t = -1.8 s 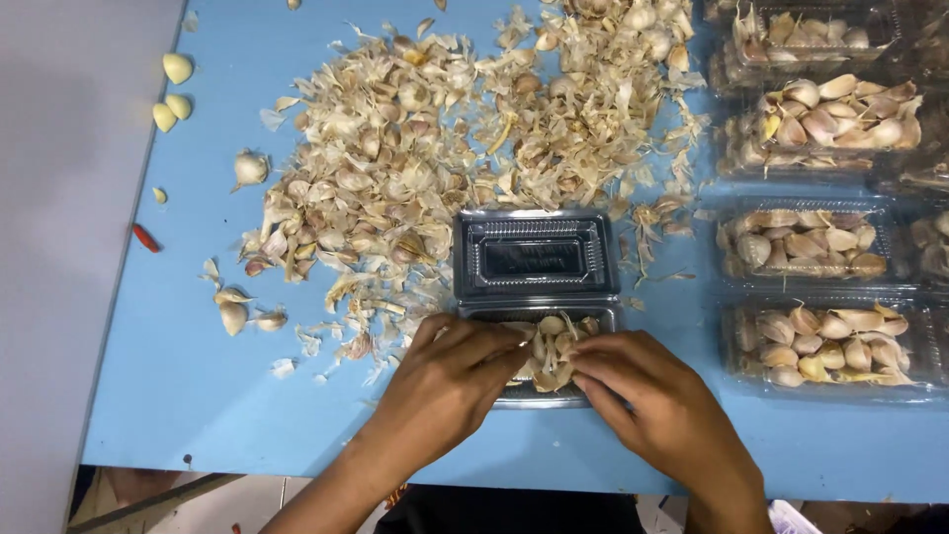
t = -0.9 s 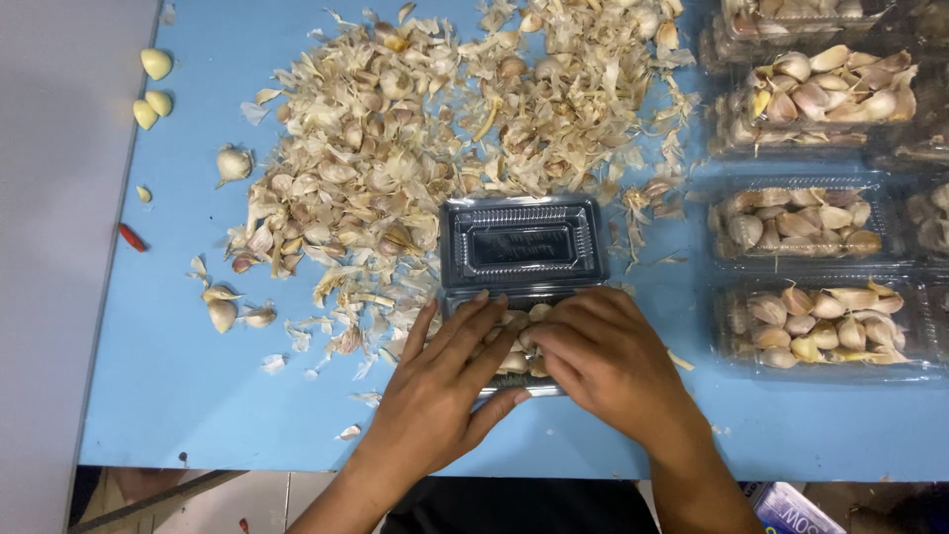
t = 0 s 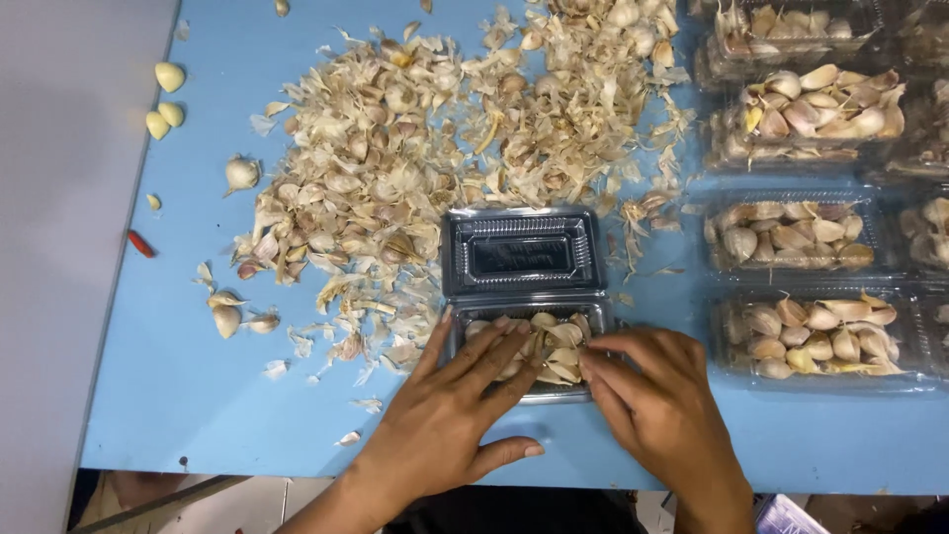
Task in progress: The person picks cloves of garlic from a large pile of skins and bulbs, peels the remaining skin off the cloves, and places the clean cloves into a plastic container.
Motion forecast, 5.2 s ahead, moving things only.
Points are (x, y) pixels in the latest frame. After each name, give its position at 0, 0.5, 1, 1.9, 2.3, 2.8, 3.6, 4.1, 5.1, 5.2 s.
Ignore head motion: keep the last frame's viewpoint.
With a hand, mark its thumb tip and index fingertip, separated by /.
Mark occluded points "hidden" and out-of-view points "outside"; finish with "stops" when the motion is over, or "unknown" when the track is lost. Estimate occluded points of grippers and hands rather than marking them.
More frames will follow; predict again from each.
left hand: (544, 447)/(543, 353) (422, 175)/(432, 150) (460, 100)/(437, 84) (419, 99)/(444, 96) (398, 78)/(410, 59) (497, 292)/(533, 293) (546, 397)/(555, 336) (524, 416)/(525, 332) (453, 138)/(452, 130) (454, 144)/(454, 134)
right hand: (588, 373)/(580, 354) (586, 372)/(582, 349) (597, 363)/(594, 347) (602, 370)/(597, 350) (598, 366)/(594, 349) (606, 361)/(602, 348) (585, 377)/(591, 341) (568, 384)/(576, 356) (592, 366)/(596, 348) (593, 366)/(596, 348)

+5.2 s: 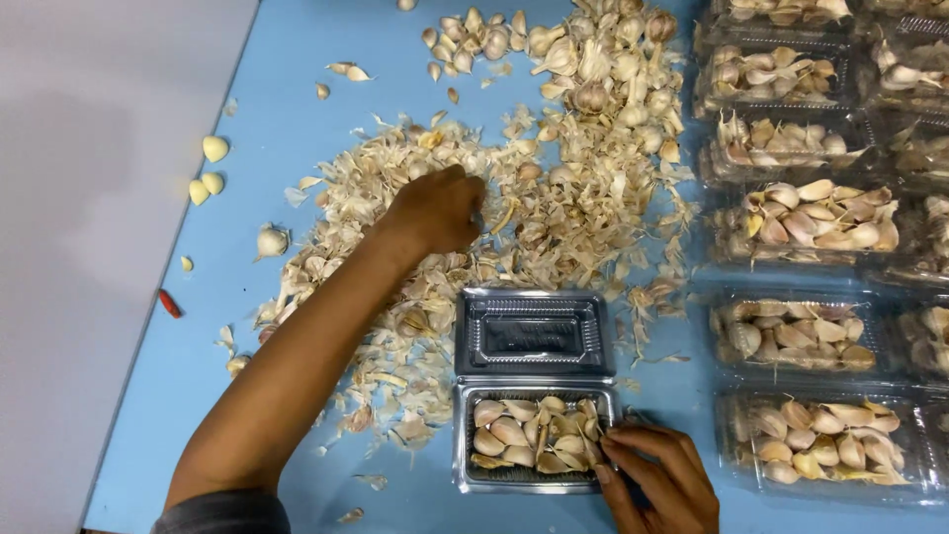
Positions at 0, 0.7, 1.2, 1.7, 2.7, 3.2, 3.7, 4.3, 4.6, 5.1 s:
left hand: (472, 226)/(472, 216) (453, 195)/(465, 183) (426, 197)/(434, 178) (412, 195)/(418, 196) (509, 388)/(498, 400) (477, 242)/(477, 232) (471, 238)/(477, 238) (463, 230)/(469, 230) (461, 225)/(465, 217) (546, 395)/(538, 386)
right hand: (599, 464)/(603, 444) (602, 463)/(604, 447) (598, 464)/(599, 450) (597, 466)/(599, 449) (605, 471)/(605, 456) (617, 472)/(616, 460) (617, 476)/(617, 460) (622, 440)/(630, 417) (618, 439)/(625, 415) (596, 467)/(616, 418)

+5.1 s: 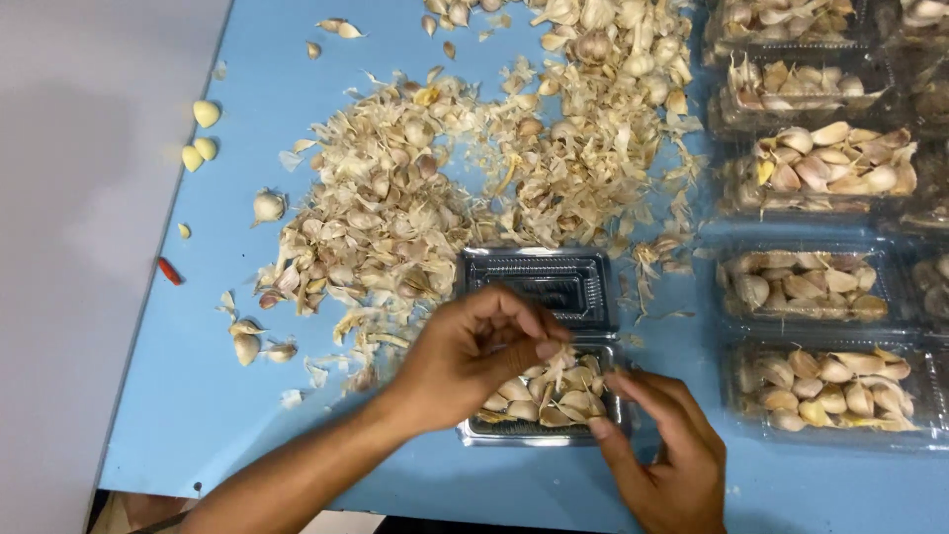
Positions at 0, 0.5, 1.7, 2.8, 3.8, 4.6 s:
small garlic clove: (565, 350) (436, 422) (501, 415) hidden hidden hidden
left hand: (545, 348)/(537, 338) (412, 429)/(399, 429) (440, 373)/(435, 339) (490, 376)/(466, 309) (489, 371)/(471, 310) (478, 381)/(448, 299)
right hand: (598, 419)/(617, 371) (444, 432)/(440, 421) (519, 430)/(508, 414) (598, 356)/(627, 306) (613, 355)/(626, 315) (611, 363)/(641, 302)

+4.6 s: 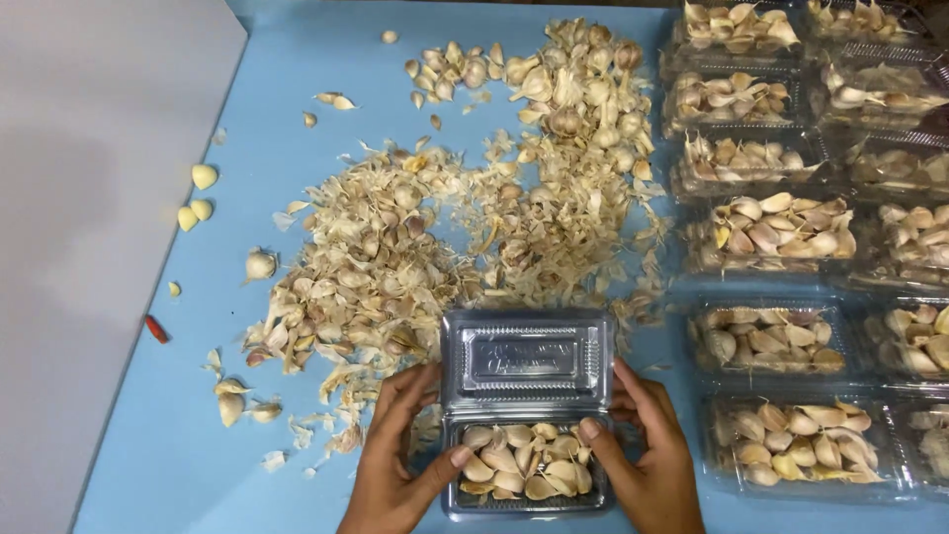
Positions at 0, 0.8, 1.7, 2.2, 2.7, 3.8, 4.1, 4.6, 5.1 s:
clear plastic clamshell container of garlic: (526, 424) (529, 438) (522, 433) (522, 438) (525, 446) (527, 456) stops
left hand: (464, 441)/(434, 358) (473, 447)/(429, 348) (461, 345)/(475, 323) (466, 350)/(476, 325) (468, 355)/(484, 339) (478, 370)/(479, 346) (479, 379)/(491, 360) (483, 395)/(492, 391) (481, 389)/(473, 375)
right hand: (593, 418)/(618, 357) (626, 434)/(623, 384) (574, 349)/(576, 299) (573, 359)/(570, 324) (574, 355)/(581, 340) (579, 368)/(568, 339) (560, 382)/(548, 360) (550, 397)/(546, 383) (580, 366)/(580, 359)

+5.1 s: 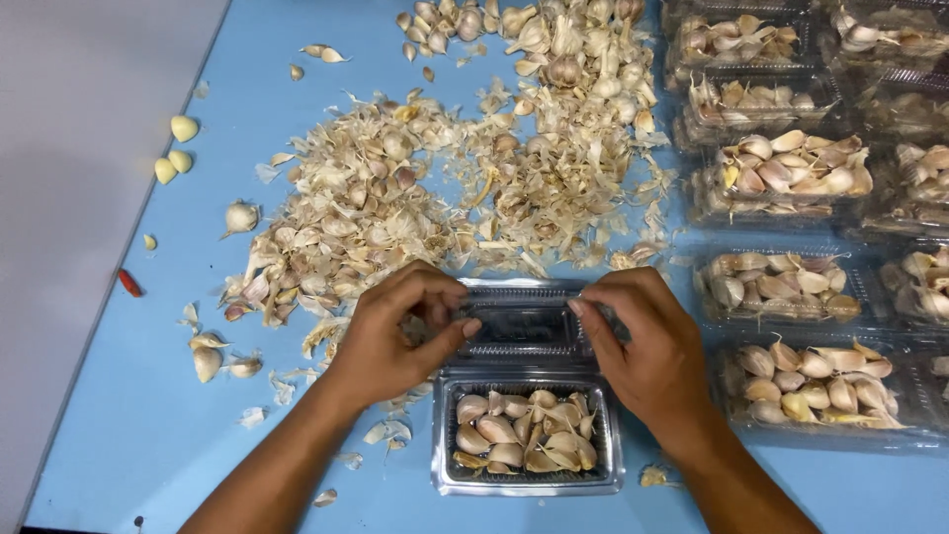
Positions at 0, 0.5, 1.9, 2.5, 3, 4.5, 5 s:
clear plastic clamshell container of garlic: (525, 402) (538, 381) (523, 370) (516, 388) (515, 383) (784, 362) (809, 307)
stack of empty plastic clamshell containers: (525, 377) (532, 353) (509, 359) stops
left hand: (473, 325)/(464, 308) (480, 323)/(472, 331) (475, 339)/(472, 327) (427, 351)/(449, 354) (441, 367)/(457, 353) (717, 297)/(722, 265) (775, 297)/(711, 211)
right hand: (580, 303)/(580, 297) (591, 294)/(636, 245) (605, 310)/(593, 313) (567, 304)/(565, 314) (577, 300)/(572, 314) outside (805, 463)/(847, 431)

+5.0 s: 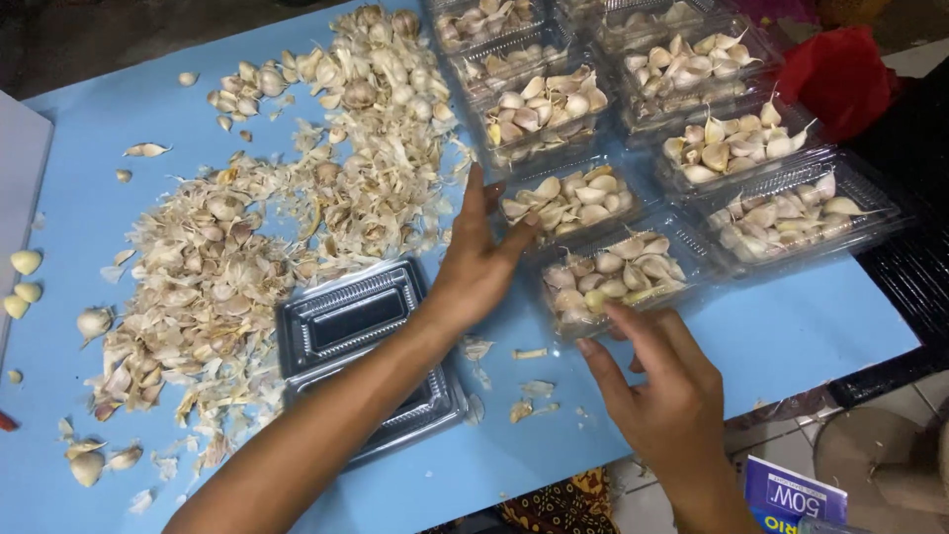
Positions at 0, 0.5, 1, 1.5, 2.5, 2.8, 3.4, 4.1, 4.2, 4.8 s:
clear plastic clamshell container of garlic: (578, 217) (585, 209) (570, 206) (537, 216) (47, 275) stops
handful of garlic cloves: hidden hidden hidden hidden hidden hidden (198, 249) (209, 209) (217, 205) (253, 250)
left hand: (532, 218)/(477, 167) (548, 224)/(488, 187) (547, 222)/(490, 189) (520, 232)/(465, 188) (123, 320)/(132, 297) (148, 333)/(161, 303) (156, 339)/(152, 295) (161, 336)/(146, 293) (161, 336)/(145, 294) (168, 343)/(147, 296)
right hand: (589, 345)/(605, 305) (580, 350)/(622, 306) (588, 314)/(605, 263) (568, 294)/(566, 223) (193, 244)/(175, 236) (195, 262)/(181, 250) (220, 249)/(209, 242) (177, 212)/(184, 200) (183, 206)/(186, 199) (253, 276)/(252, 271)

